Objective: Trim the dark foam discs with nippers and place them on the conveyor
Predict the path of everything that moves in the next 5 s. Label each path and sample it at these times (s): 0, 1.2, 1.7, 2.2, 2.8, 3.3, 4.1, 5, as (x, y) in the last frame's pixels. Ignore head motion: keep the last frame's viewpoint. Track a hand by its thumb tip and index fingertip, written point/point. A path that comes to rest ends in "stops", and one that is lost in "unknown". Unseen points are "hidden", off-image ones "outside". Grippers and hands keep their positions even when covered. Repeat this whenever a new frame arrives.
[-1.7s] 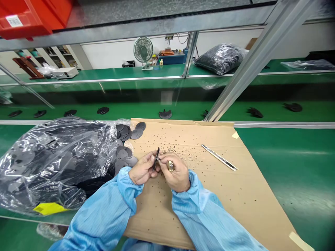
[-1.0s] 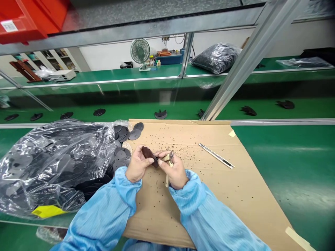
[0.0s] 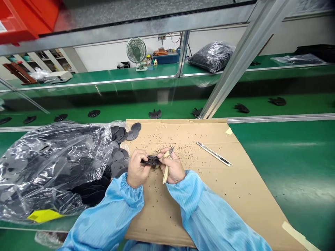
cream-handled nippers: (167, 160) (173, 156) (173, 155) (164, 160) (162, 157) (157, 160) stops
dark layered foam pad: (151, 161) (127, 105) (126, 112) stops
dark layered foam pad: (155, 114) (155, 114) (159, 112) (155, 126) (138, 152) (139, 152) (139, 152) (140, 155)
left hand: (148, 162)/(147, 161) (128, 108)/(128, 104) (157, 115)/(151, 109) (150, 127)/(147, 124) (142, 150)/(139, 143) (143, 151)/(141, 144) (143, 151)/(140, 145) (140, 147)/(138, 145)
right hand: (160, 158)/(163, 152) (166, 151)/(166, 151) (167, 150)/(166, 150) (155, 159)/(158, 153) (157, 158)/(159, 143) (153, 161)/(154, 148) (160, 164)/(153, 151) (156, 163)/(153, 151)

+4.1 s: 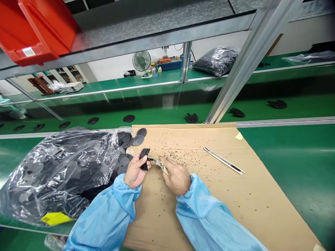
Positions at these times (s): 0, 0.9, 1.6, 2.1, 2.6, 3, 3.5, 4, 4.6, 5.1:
cream-handled nippers: (162, 167) (162, 167) (158, 173) stops
dark layered foam pad: (144, 158) (146, 161) (151, 165) stops
left hand: (148, 157)/(146, 151) (145, 153)/(144, 151) (149, 158)/(149, 154) (149, 157)/(150, 155) stops
right hand: (165, 170)/(158, 157) (162, 170)/(158, 157) (159, 177)/(154, 163) (160, 176)/(154, 163) (160, 176)/(155, 162) (160, 176)/(156, 163) (162, 173)/(157, 163) (161, 176)/(156, 164) stops

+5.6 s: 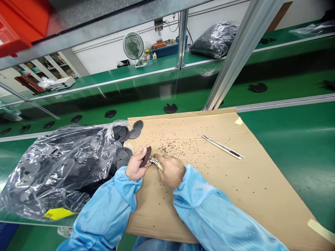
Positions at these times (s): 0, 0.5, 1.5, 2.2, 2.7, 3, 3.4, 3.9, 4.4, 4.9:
cream-handled nippers: (157, 163) (156, 163) (156, 163) (155, 164) (156, 164) (159, 159) (164, 155) stops
dark layered foam pad: (146, 156) (145, 156) (141, 155) (142, 157) (145, 157) (139, 156) (129, 159) (128, 160) stops
left hand: (148, 148)/(149, 147) (147, 149)/(149, 147) (145, 152)/(148, 147) (147, 152)/(149, 149) (148, 149)/(147, 147) (145, 151)/(146, 148) (137, 145)/(140, 151) (136, 144)/(140, 152) stops
right hand: (159, 166)/(153, 157) (159, 167)/(152, 158) (158, 167)/(150, 155) (156, 168)/(150, 155) (160, 168)/(153, 159) (157, 165)/(151, 155) (157, 160)/(155, 150) stops

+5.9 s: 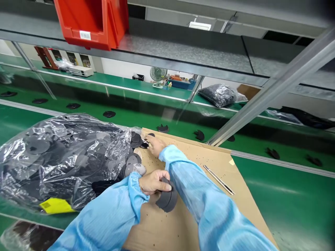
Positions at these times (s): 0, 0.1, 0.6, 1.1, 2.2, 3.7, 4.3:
cream-handled nippers: (146, 143) (143, 144) (184, 151) (180, 168) (179, 174) (188, 171) (183, 169)
dark layered foam pad: (167, 197) (163, 199) (163, 163) (163, 165) (171, 167) (139, 120) (141, 120)
thin dark foam disc: (148, 140) (147, 140) (173, 148) (163, 161) (166, 165) hidden hidden
left hand: (170, 189)/(166, 183) (167, 198)/(169, 185) (161, 160)/(158, 159) (163, 163)/(162, 156) (165, 165)/(164, 162) (146, 123)/(143, 118) (164, 124)/(161, 121)
right hand: (149, 148)/(144, 140) (147, 147)/(141, 140) (176, 148)/(175, 146) (170, 164)/(172, 162) (169, 170)/(169, 165) (183, 164)/(182, 163) (178, 165)/(182, 157)

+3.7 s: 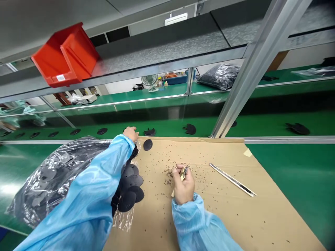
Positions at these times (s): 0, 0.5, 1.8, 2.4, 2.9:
cream-handled nippers: (183, 175) (178, 173) (155, 182) (162, 180) (154, 189)
dark layered foam pad: (150, 132) (152, 129) (136, 178) (136, 170) (135, 181)
left hand: (138, 132)/(136, 128) (152, 129)/(150, 127) (139, 172)/(139, 167) (138, 169)/(137, 162) (138, 168)/(138, 167)
right hand: (174, 168)/(177, 167) (171, 170)/(176, 160) (158, 186)/(151, 177) (158, 182)/(155, 172) (151, 191)/(147, 181)

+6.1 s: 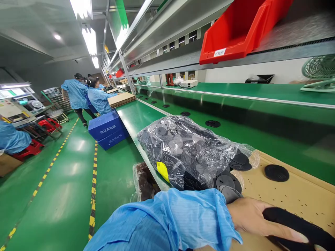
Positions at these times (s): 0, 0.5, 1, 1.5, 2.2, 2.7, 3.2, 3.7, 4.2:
dark layered foam pad: hidden hidden (290, 228) (283, 232) (264, 170) (252, 140) stops
dark layered foam pad: outside outside outside outside outside (310, 169) (311, 176) (259, 212) (245, 199)

